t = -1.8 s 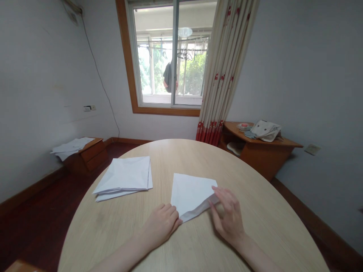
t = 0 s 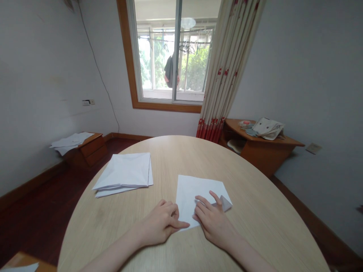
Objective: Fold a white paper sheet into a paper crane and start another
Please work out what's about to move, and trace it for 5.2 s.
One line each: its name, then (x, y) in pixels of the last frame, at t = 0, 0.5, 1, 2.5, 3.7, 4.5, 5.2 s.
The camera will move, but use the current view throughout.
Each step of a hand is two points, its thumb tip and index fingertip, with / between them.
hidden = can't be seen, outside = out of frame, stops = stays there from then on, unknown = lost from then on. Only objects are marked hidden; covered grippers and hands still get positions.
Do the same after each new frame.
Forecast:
white square paper sheet: (199, 199) (195, 202) (190, 207) (187, 206) (183, 203) (180, 203) (177, 202)
left hand: (180, 227)/(191, 228) (189, 256)/(196, 242) (193, 261)/(200, 239) (191, 251)/(199, 239) (188, 249)/(195, 235) (187, 230)/(195, 232) (187, 229)/(194, 220)
right hand: (196, 213)/(197, 218) (200, 217)/(197, 222) (205, 217)/(199, 219) (197, 210)/(194, 193) (202, 206)/(201, 189) (202, 202)/(205, 185) (197, 205)/(203, 213)

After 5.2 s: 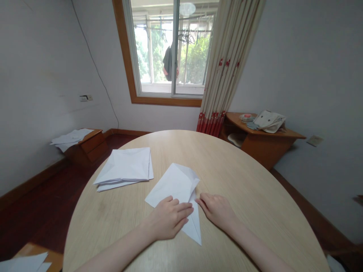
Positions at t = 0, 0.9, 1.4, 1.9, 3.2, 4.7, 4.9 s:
white square paper sheet: (178, 195) (177, 194) (177, 194) (176, 194) (182, 196) (189, 192) (187, 192)
left hand: (188, 219)/(194, 211) (186, 218)/(194, 210) (186, 218)/(193, 211) (185, 218)/(193, 211) (189, 227)/(185, 226) (182, 220)/(187, 208) (181, 221)/(188, 198)
right hand: (198, 197)/(203, 205) (196, 211)/(205, 221) (200, 227)/(210, 237) (203, 240)/(214, 247) (206, 196)/(200, 192) (208, 191)/(207, 194) (208, 195)/(204, 190)

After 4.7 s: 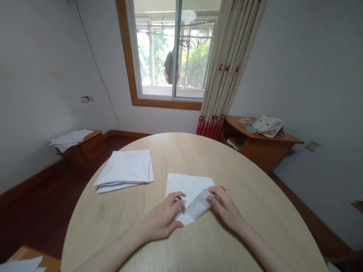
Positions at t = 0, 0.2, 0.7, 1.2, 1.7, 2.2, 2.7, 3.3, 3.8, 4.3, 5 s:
white square paper sheet: (188, 196) (187, 195) (188, 191) (189, 190) (189, 190) (187, 191) (185, 193) (182, 198) (180, 211) (175, 231) (172, 234)
left hand: (181, 224)/(187, 212) (180, 224)/(188, 202) (183, 221)/(192, 211) (180, 218)/(191, 204) (181, 228)/(194, 207) (188, 225)/(194, 212) (188, 224)/(195, 215) (190, 228)/(199, 213) (192, 246)/(203, 223) (191, 232)/(198, 238) (194, 240)/(189, 232)
right hand: (208, 195)/(207, 198) (207, 199)/(204, 194) (210, 206)/(201, 196) (204, 213)/(191, 209) (210, 204)/(200, 205) (207, 210)/(202, 212) (213, 207)/(204, 210) (208, 202)/(210, 209) (205, 200)/(207, 206) (197, 217)/(200, 221) (196, 219)/(197, 223)

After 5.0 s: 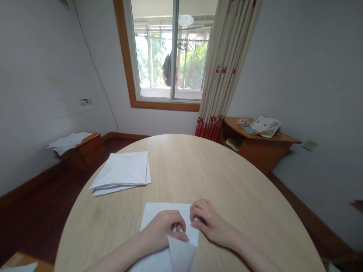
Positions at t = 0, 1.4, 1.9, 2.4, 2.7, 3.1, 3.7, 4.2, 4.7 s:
left hand: (190, 242)/(185, 235) (191, 242)/(193, 233) (191, 243)/(192, 233) (188, 242)/(191, 232) (187, 239)/(189, 229) (186, 235)/(188, 226) stops
right hand: (193, 221)/(193, 225) (197, 209)/(198, 211) (200, 204)/(200, 204) (203, 197)/(200, 196) (199, 200)/(202, 209) (195, 206)/(201, 216) (197, 222)/(205, 232) (197, 231)/(208, 242) (197, 231)/(206, 243)

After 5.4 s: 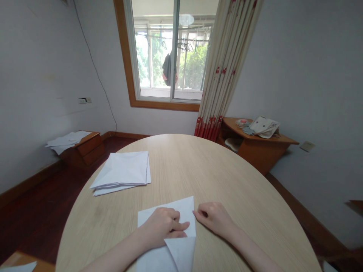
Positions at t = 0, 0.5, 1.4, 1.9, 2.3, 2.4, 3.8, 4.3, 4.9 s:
white square paper sheet: (168, 236) (168, 239) (167, 235) (166, 229) (170, 210) (170, 211) (178, 208) (181, 200) (183, 196)
left hand: (189, 236)/(189, 228) (188, 236)/(189, 229) (188, 236)/(189, 228) (183, 221)/(186, 221) (178, 215)/(185, 213) (180, 217)/(187, 212) (184, 231)/(195, 220) (182, 223)/(192, 222) (182, 221)/(188, 216)
right hand: (196, 209)/(204, 221) (195, 197)/(200, 209) (191, 212)/(186, 211) (188, 216)/(185, 208) (193, 204)/(187, 202) (192, 204)/(187, 203) (197, 205)/(190, 198) (198, 208)/(187, 198) (195, 214)/(186, 202)

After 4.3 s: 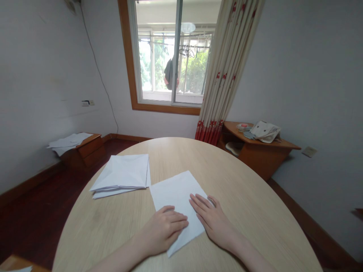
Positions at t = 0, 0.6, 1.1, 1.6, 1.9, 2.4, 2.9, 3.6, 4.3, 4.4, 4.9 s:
white square paper sheet: (181, 205) (183, 201) (186, 201) (189, 204) (190, 206) (191, 202) (193, 200) (194, 197) stops
left hand: (181, 229)/(192, 227) (182, 227)/(188, 221) (180, 219)/(182, 213) (177, 214)/(175, 204) (175, 212)/(175, 201) (174, 213)/(178, 203) (183, 232)/(184, 212) (180, 219)/(180, 220) (171, 206)/(175, 209) (172, 207)/(174, 208) (175, 209)/(174, 214)
right hand: (198, 214)/(187, 202) (196, 219)/(186, 207) (196, 219)/(186, 209) (194, 224)/(184, 216) (193, 229)/(182, 220) (190, 227)/(182, 213) (191, 227)/(183, 208) (199, 231)/(188, 217) (200, 225)/(194, 213) (200, 218)/(195, 215) (208, 199)/(213, 210)

